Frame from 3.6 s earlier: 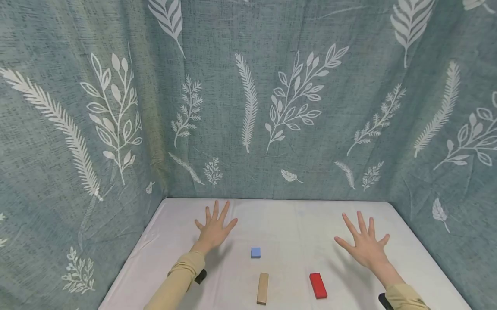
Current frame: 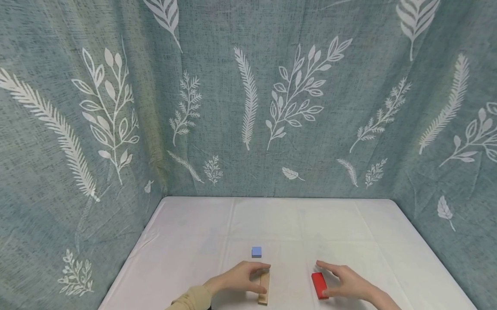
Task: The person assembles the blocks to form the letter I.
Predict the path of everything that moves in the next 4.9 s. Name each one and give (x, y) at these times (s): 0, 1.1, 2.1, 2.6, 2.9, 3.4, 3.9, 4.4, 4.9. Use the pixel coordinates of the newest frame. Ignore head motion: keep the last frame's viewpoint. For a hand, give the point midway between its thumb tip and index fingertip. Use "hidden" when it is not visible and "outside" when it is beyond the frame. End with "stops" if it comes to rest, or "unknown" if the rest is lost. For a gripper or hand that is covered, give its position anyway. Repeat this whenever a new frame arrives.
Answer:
red rectangular block: (320, 286) (321, 286) (320, 285) (319, 284) (319, 284) (319, 284) (316, 280) (310, 278) (306, 279)
long plain wooden block: (263, 288) (264, 289) (263, 288) (264, 288) (265, 283) (271, 274) (273, 266) (271, 265) (271, 263)
left hand: (259, 273) (256, 283) (255, 283) (255, 282) (257, 277) (262, 268) (263, 262) (262, 260) (261, 258)
right hand: (305, 274) (307, 281) (307, 281) (307, 280) (307, 279) (307, 279) (305, 275) (298, 273) (295, 275)

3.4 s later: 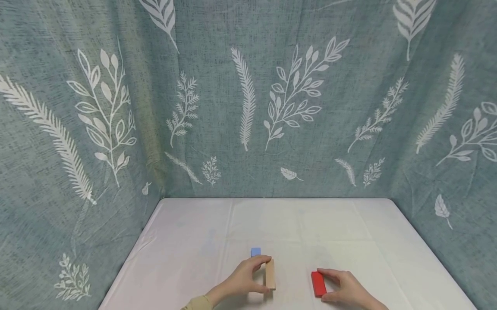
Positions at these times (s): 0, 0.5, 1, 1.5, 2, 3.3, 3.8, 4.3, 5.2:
red rectangular block: (318, 284) (316, 280) (309, 278) (306, 280) (301, 286) (295, 299) stops
long plain wooden block: (270, 275) (272, 267) (271, 266) (270, 264) (270, 262) (272, 264) stops
left hand: (261, 269) (262, 263) (261, 261) (260, 259) (260, 257) (262, 260) (263, 260) unknown
right hand: (306, 280) (304, 275) (297, 274) (294, 276) (289, 281) (284, 293) stops

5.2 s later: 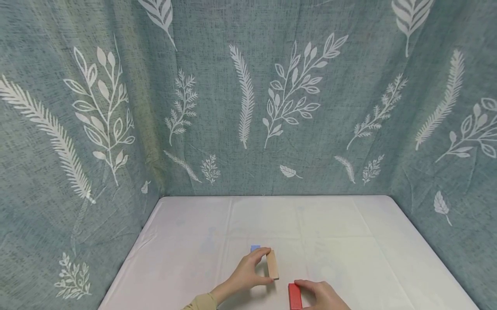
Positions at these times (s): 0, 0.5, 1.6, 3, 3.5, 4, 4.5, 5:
long plain wooden block: (272, 264) (272, 266) (277, 268) (285, 262) (289, 262) stops
left hand: (262, 261) (263, 261) (268, 264) (275, 257) (279, 257) (281, 260) stops

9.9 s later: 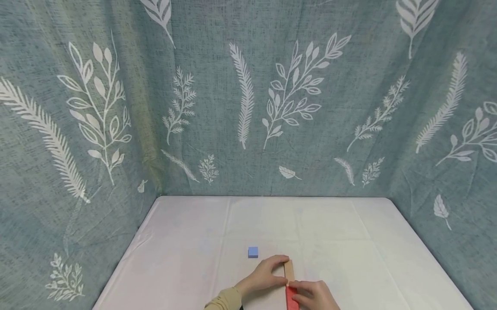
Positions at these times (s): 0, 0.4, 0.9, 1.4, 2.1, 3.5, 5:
left hand: (278, 266) (278, 262) (270, 250) (256, 235) (244, 241) (244, 249) (247, 243)

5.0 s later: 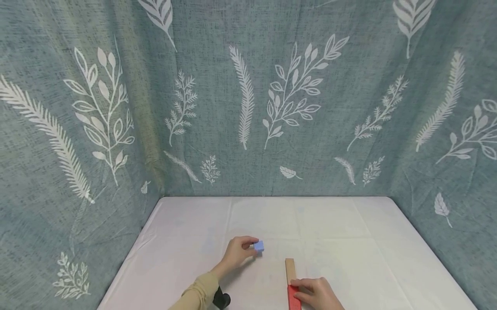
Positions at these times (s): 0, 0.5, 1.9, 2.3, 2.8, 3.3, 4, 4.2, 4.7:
small blue square block: (259, 246) (266, 233) (282, 225) (285, 227) (286, 234) (286, 237) (288, 246) stops
left hand: (248, 243) (255, 230) (271, 222) (273, 225) (274, 231) (275, 235) (277, 243) stops

